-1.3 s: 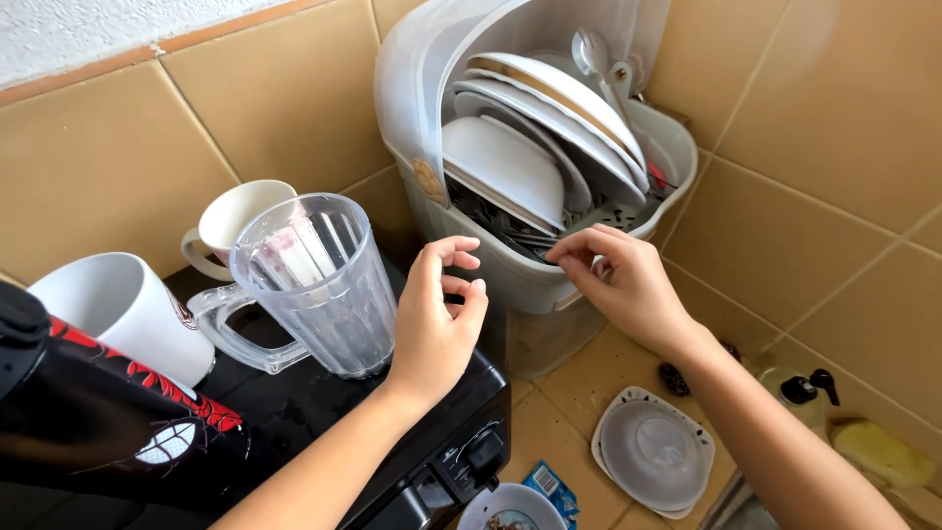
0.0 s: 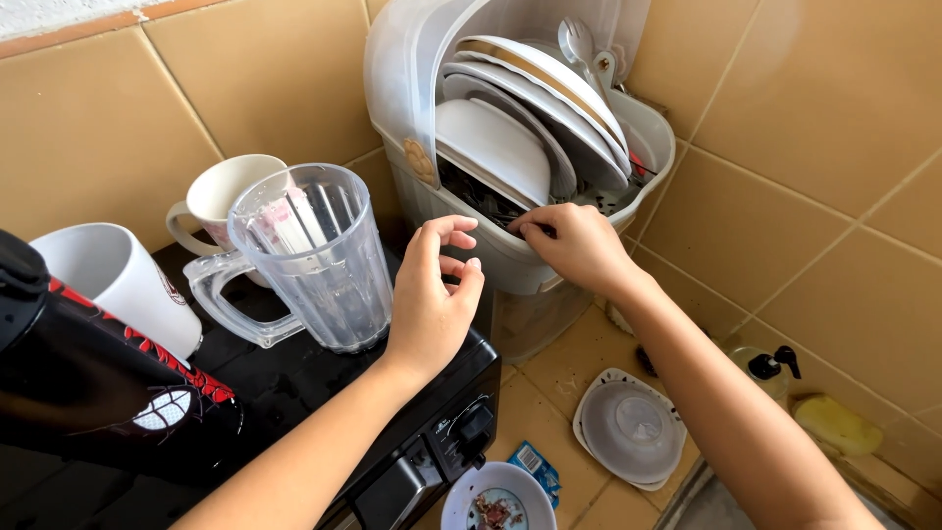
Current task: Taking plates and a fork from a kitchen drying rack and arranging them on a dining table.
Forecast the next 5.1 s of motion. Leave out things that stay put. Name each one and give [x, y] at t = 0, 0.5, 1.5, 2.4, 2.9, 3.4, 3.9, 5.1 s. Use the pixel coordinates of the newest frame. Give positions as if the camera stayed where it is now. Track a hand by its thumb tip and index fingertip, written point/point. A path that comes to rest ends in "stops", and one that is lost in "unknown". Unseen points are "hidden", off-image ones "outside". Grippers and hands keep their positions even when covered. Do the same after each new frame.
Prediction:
silver metal fork: hidden hidden hidden hidden hidden [551, 277] [705, 392] outside
left hand: [478, 266]/[472, 226] [473, 269]/[465, 230] [477, 275]/[472, 237] [480, 282]/[475, 242] [484, 292]/[479, 255] [502, 316]/[506, 286] [678, 373]/[687, 365] outside
right hand: [529, 229]/[518, 228] [516, 226]/[509, 212] [508, 233]/[501, 229] [505, 215]/[510, 230] [518, 210]/[509, 219] [602, 327]/[559, 319] [718, 460]/[676, 419] outside

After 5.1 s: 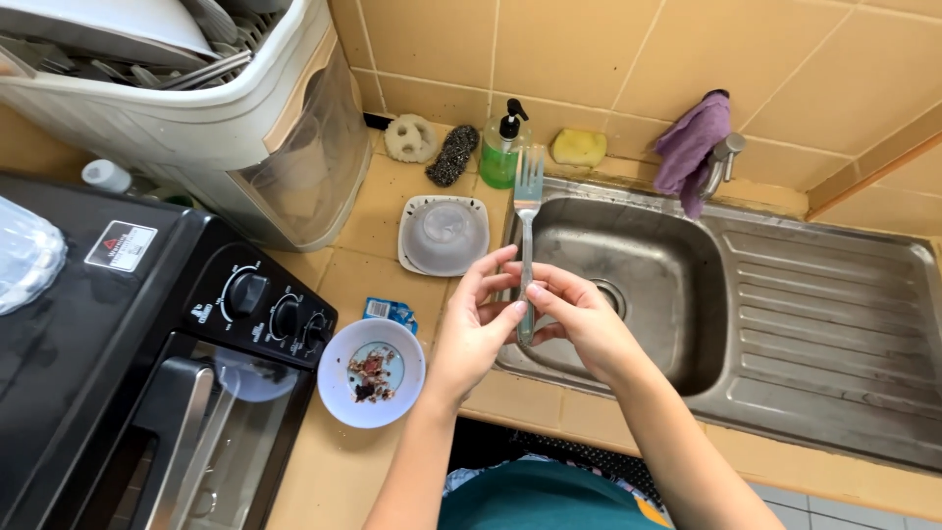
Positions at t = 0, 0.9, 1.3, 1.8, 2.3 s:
silver metal fork: [527, 244] [541, 260] [552, 266] [566, 272] [580, 284]
left hand: [523, 305]/[510, 250] [537, 315]/[520, 268] [551, 323]/[542, 274] [566, 327]/[557, 281] [571, 333]/[571, 290]
right hand: [534, 288]/[512, 271] [546, 313]/[542, 270] [559, 325]/[553, 276] [574, 326]/[573, 277] [576, 334]/[584, 290]

